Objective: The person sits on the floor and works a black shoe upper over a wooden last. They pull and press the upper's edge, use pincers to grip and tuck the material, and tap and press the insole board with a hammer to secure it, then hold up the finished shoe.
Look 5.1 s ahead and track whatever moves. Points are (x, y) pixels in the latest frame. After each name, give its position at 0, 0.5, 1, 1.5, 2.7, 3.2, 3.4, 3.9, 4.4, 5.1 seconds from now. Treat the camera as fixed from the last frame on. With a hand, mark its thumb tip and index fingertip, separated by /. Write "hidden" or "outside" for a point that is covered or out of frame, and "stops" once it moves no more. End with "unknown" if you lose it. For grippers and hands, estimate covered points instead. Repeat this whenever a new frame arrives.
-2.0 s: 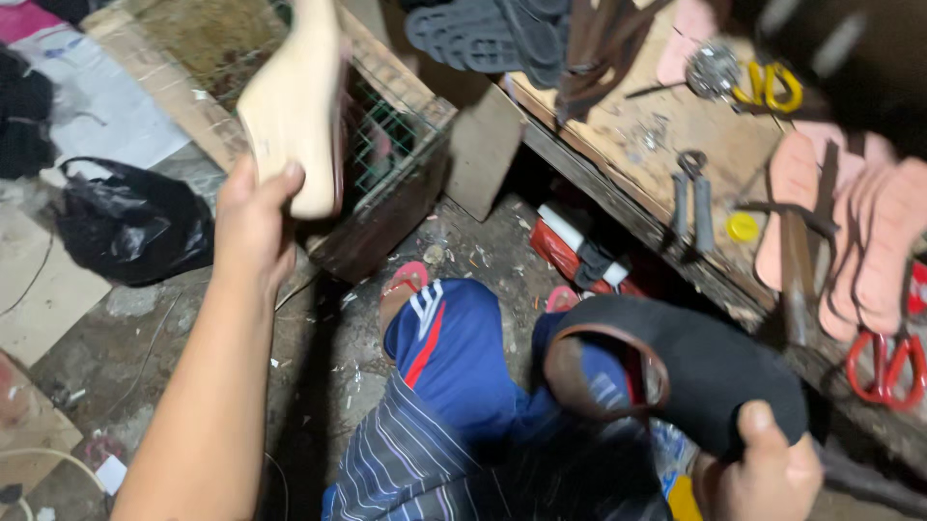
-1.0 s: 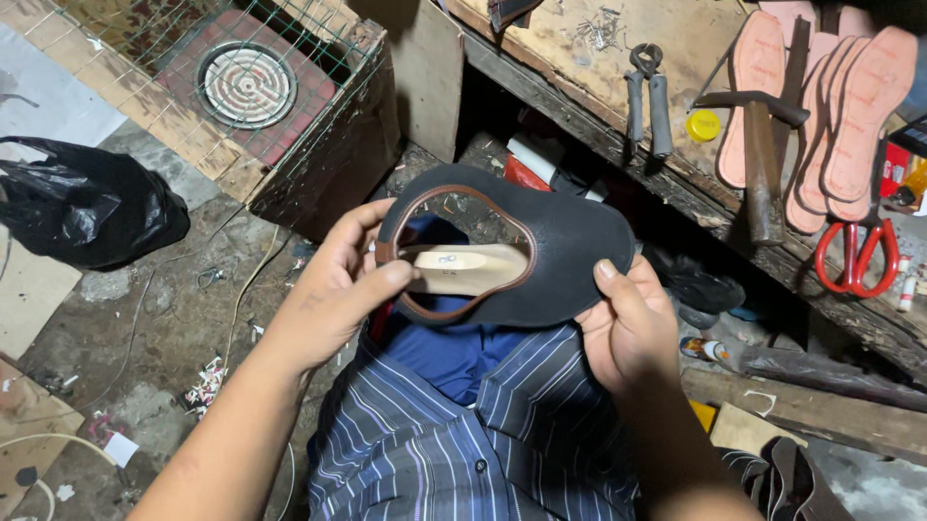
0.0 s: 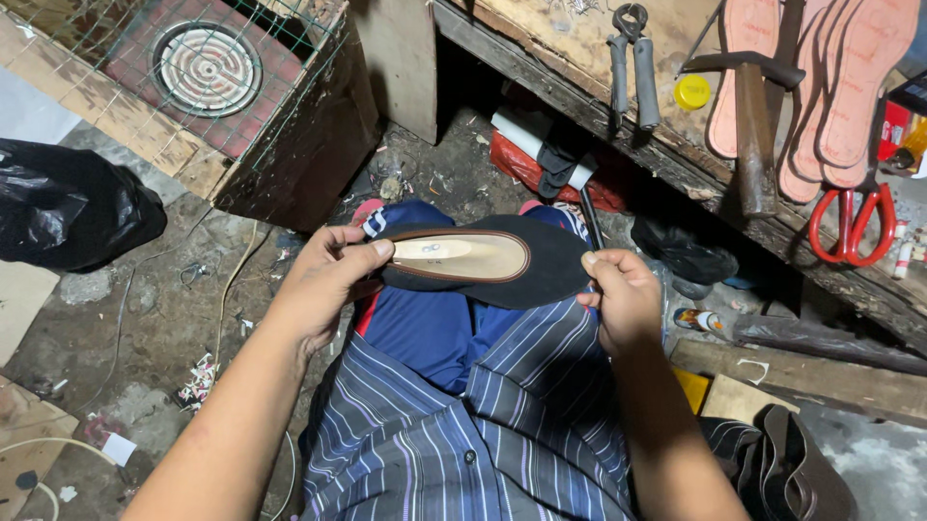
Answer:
wooden shoe last with pink insole: (471, 258) (478, 258) (473, 255) (476, 255) (475, 287) (394, 206) (389, 213) (408, 240) (395, 215) (378, 203)
black shoe upper: (504, 262) (504, 260) (501, 262) (505, 260) (475, 234) (399, 210) (394, 215) (396, 212) (389, 209) (396, 230)
left hand: (379, 245)/(367, 236) (391, 242)/(398, 234) (382, 242)/(388, 235) (388, 242)/(393, 236) (481, 139)/(477, 140) (348, 107)/(365, 114) (333, 122)/(352, 126) (354, 114)/(370, 118) (328, 117)/(346, 129) (353, 146)/(378, 147)
right hand: (590, 257)/(590, 258) (598, 259)/(604, 258) (597, 260)/(599, 260) (606, 268)/(605, 267) (491, 113)/(493, 102) (482, 259)/(451, 269) (484, 259)/(459, 269) (475, 264)/(464, 271) (484, 257)/(447, 262) (444, 289)/(446, 286)

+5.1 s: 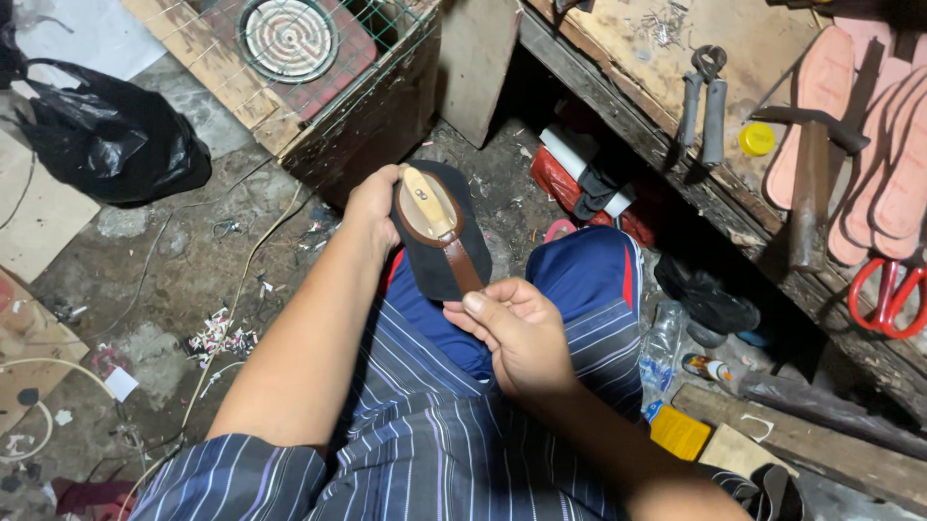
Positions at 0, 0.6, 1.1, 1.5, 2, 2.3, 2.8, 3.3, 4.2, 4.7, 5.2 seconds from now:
wooden shoe last with pink insole: (430, 207) (424, 207) (417, 212) (475, 212) (528, 266) (517, 295) (534, 313) (540, 306) (491, 229) (494, 221) (492, 236)
black shoe upper: (442, 236) (440, 236) (392, 166) (477, 189) (533, 246) (520, 284) (541, 299) (545, 292) (490, 216) (488, 204) (547, 278)
gray-handled pincers: (704, 104) (704, 104) (704, 104) (704, 104) (704, 104) (704, 104) (704, 104) (704, 104) (720, 87) (795, 186) (626, 341)
left hand: (416, 150)/(438, 155) (413, 149)/(439, 155) (344, 76)/(336, 74) (504, 255)/(480, 224) (531, 272)/(518, 183) (537, 251)/(539, 243) (555, 273)/(556, 258) (563, 268)/(553, 226) (499, 199)/(507, 150) (504, 212)/(504, 159) (562, 297)/(594, 251)
right hand: (477, 300)/(480, 297) (470, 308)/(506, 272) (490, 284)/(499, 245) (516, 254)/(546, 177) (570, 259)/(607, 197) (567, 252)/(558, 231) (582, 240)/(568, 231) (590, 206)/(586, 208) (699, 101)/(718, 111) (759, 240)/(752, 180) (596, 390)/(582, 362)

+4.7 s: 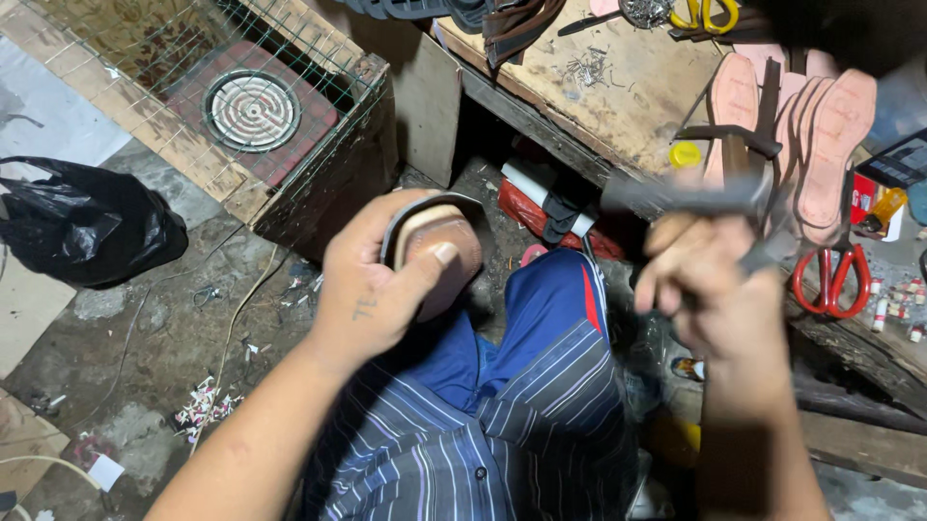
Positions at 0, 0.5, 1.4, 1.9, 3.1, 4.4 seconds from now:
wooden shoe last with pink insole: (439, 260) (438, 275) (454, 299) (460, 268) (402, 240) (404, 264)
black shoe upper: (432, 246) (492, 307) (497, 328) (470, 248) (395, 214) (389, 244)
gray-handled pincers: (695, 203) (569, 357) (601, 396) (509, 278) (416, 252) (626, 126)
left hand: (447, 252)/(442, 204) (510, 323)/(528, 278) (531, 385)/(562, 333) (473, 269)/(476, 207) (358, 211)/(381, 181) (360, 224)/(348, 195)
right hand: (682, 251)/(670, 198) (554, 407)/(542, 381) (597, 441)/(602, 386) (493, 294)/(523, 272) (406, 266)/(429, 231) (594, 144)/(643, 106)

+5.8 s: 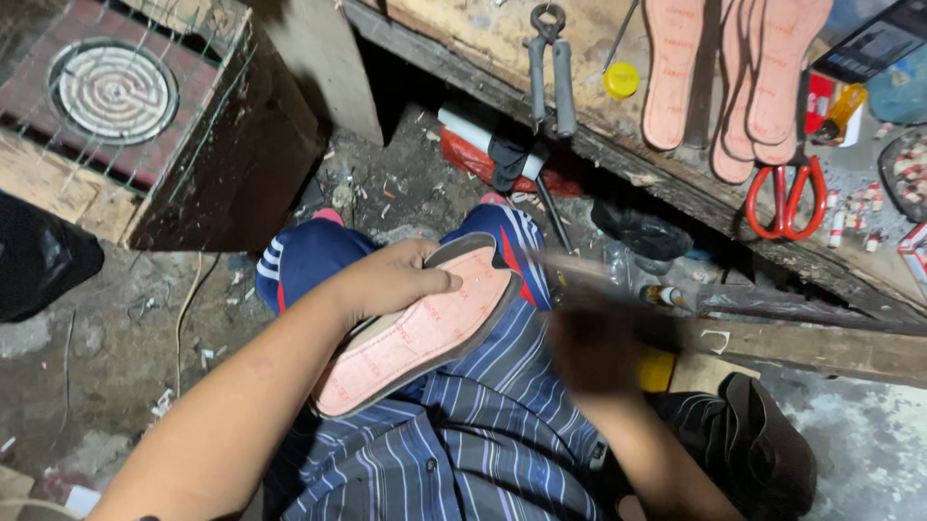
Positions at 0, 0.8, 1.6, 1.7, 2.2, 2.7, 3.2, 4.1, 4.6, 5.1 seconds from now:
wooden shoe last with pink insole: (417, 327) (381, 297) (418, 320) (419, 322) (417, 319) (405, 350) (392, 264) (379, 278) (372, 274) (426, 280)
black shoe upper: (426, 324) (389, 284) (414, 277) (414, 278) (405, 274) (391, 298) (407, 259) (411, 292) (411, 285) (430, 265)
gray-handled pincers: (550, 68) (550, 68) (550, 68) (550, 68) (550, 68) (550, 68) (546, 56) (514, 299) (507, 284) (501, 287)
wooden-handled hammer: (608, 297) (686, 116) stops
left hand: (453, 286)/(458, 283) (367, 252)/(389, 224) (365, 261)/(383, 248) (362, 261)/(380, 251) (359, 241)/(374, 240) (333, 274)/(419, 266) (478, 281)/(449, 218) (469, 292)/(462, 251) (467, 282)/(452, 246) (455, 272)/(456, 233)
right hand: (565, 311)/(574, 312) (510, 246)/(503, 221) (464, 241)/(456, 231) (466, 248)/(459, 235) (445, 220)/(425, 207) (419, 251)/(398, 238) (520, 80)/(565, 8) (508, 328)/(517, 277) (498, 298)/(519, 280) (499, 306)/(524, 302)

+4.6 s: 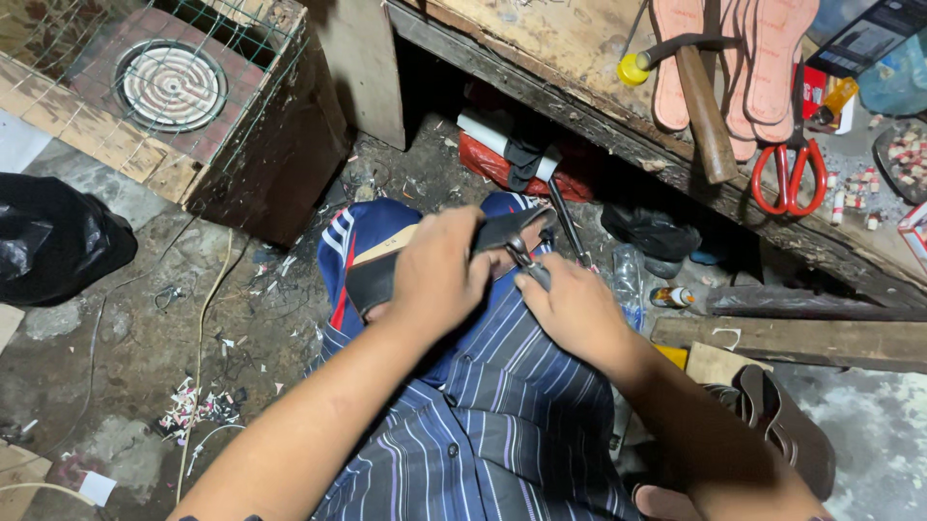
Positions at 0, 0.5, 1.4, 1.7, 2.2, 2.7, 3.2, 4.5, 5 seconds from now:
wooden shoe last with pink insole: (406, 249) (455, 257) (451, 253) (481, 241) (500, 247) (489, 212) (466, 224) (427, 209) (438, 235)
black shoe upper: (442, 260) (459, 243) (451, 245) (481, 227) (475, 225) (473, 237) (460, 229) (443, 232) (430, 230)
gray-handled pincers: (530, 268) (523, 273) (512, 274) (570, 273) (610, 203) (541, 327) (494, 271) (432, 290) (426, 282)
left hand: (495, 259)/(481, 224) (483, 250)/(484, 214) (491, 266)/(489, 219) (510, 245)/(495, 198) (486, 243)/(479, 192) (478, 273)/(481, 231) (452, 252)/(432, 208) (383, 298)/(406, 246) (376, 280)/(385, 238)
right hand: (522, 280)/(541, 265) (521, 291)/(545, 288) (510, 294)/(525, 271) (537, 284)/(555, 254) (547, 232)/(582, 193) (552, 332)/(517, 303) (478, 279)/(498, 265) (435, 317)/(441, 271) (417, 295)/(428, 268)

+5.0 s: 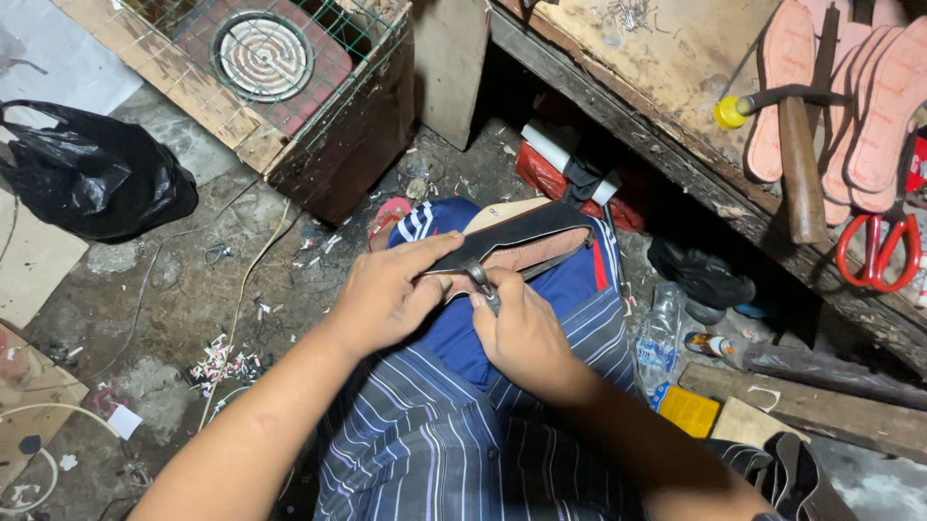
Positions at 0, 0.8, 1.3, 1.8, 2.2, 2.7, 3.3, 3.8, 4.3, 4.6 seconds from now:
wooden shoe last with pink insole: (507, 246) (505, 245) (501, 248) (435, 248) (431, 260) (445, 268) (421, 247) (418, 244) (514, 220) (480, 238)
black shoe upper: (500, 239) (505, 236) (497, 238) (419, 232) (429, 240) (453, 252) (419, 217) (423, 214) (518, 209) (512, 265)
gray-handled pincers: (485, 289) (470, 285) (473, 275) (518, 308) (496, 322) (518, 315) (464, 308) (470, 308) (558, 304) (621, 308)
left hand: (438, 280)/(454, 239) (458, 259)/(465, 232) (440, 286)/(455, 232) (402, 252)/(383, 203) (440, 264)/(436, 204) (472, 276)/(472, 224) (429, 236)/(415, 190) (437, 232)/(415, 191) (527, 238)/(529, 174) (567, 285)/(590, 233)
right hand: (472, 300)/(488, 276) (490, 315)/(491, 292) (475, 300)/(485, 281) (498, 320)/(485, 292) (507, 328)/(464, 297) (505, 318)/(499, 307) (469, 306)/(435, 275) (446, 306)/(445, 287) (545, 334)/(535, 306) (604, 323)/(597, 303)

